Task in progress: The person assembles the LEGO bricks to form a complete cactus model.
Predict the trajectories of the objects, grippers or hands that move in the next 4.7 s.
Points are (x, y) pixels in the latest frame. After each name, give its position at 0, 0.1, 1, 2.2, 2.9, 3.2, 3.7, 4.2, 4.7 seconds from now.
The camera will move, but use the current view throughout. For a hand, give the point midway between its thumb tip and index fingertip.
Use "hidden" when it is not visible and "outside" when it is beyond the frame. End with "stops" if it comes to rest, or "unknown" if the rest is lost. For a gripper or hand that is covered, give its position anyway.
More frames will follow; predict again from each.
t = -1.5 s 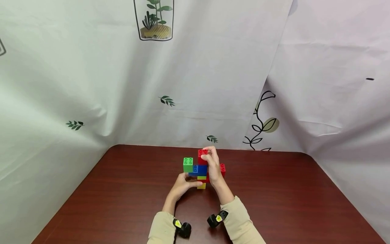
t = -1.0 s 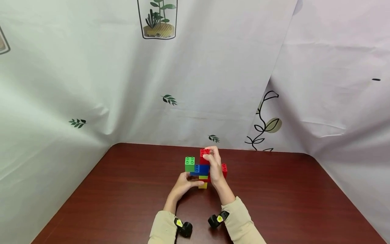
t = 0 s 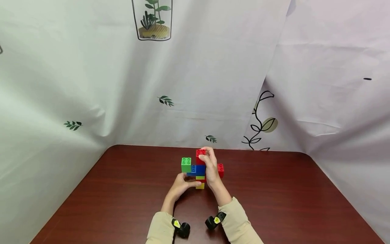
red square LEGO brick: (200, 157) (199, 157) (198, 155) (204, 148) (200, 143) (199, 142) (199, 143) stops
multicolored LEGO cactus model: (200, 174) (200, 174) (199, 173) (201, 169) stops
left hand: (197, 179) (197, 179) (196, 178) (197, 177) (195, 175) (194, 174) (195, 174) (194, 172) (190, 169)
right hand: (198, 154) (198, 154) (195, 150) (205, 148) (212, 155) (212, 157) stops

